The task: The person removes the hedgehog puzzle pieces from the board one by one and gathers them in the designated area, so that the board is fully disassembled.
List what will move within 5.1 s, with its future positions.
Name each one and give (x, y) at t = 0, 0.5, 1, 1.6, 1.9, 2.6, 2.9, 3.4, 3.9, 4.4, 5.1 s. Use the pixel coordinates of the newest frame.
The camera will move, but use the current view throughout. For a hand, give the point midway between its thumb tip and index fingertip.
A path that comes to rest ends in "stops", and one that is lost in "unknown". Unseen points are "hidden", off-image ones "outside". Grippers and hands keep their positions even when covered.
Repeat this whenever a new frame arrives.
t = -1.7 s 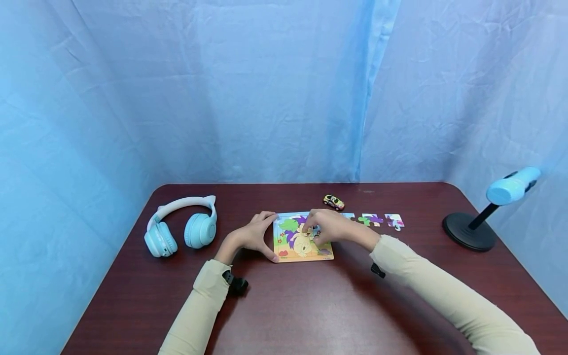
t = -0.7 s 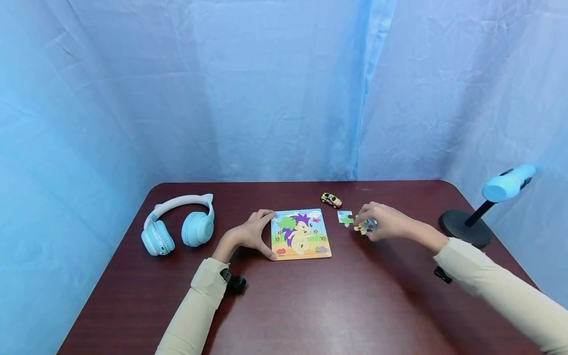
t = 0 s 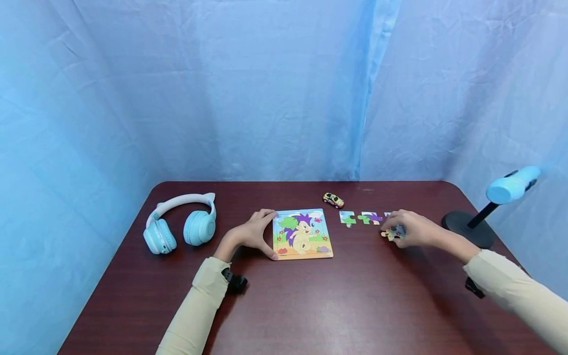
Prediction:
right hand: (391, 235) (394, 237) (396, 238) (389, 234) (367, 229) (306, 232) (301, 236) (300, 237) (300, 238) (300, 235) (306, 229)

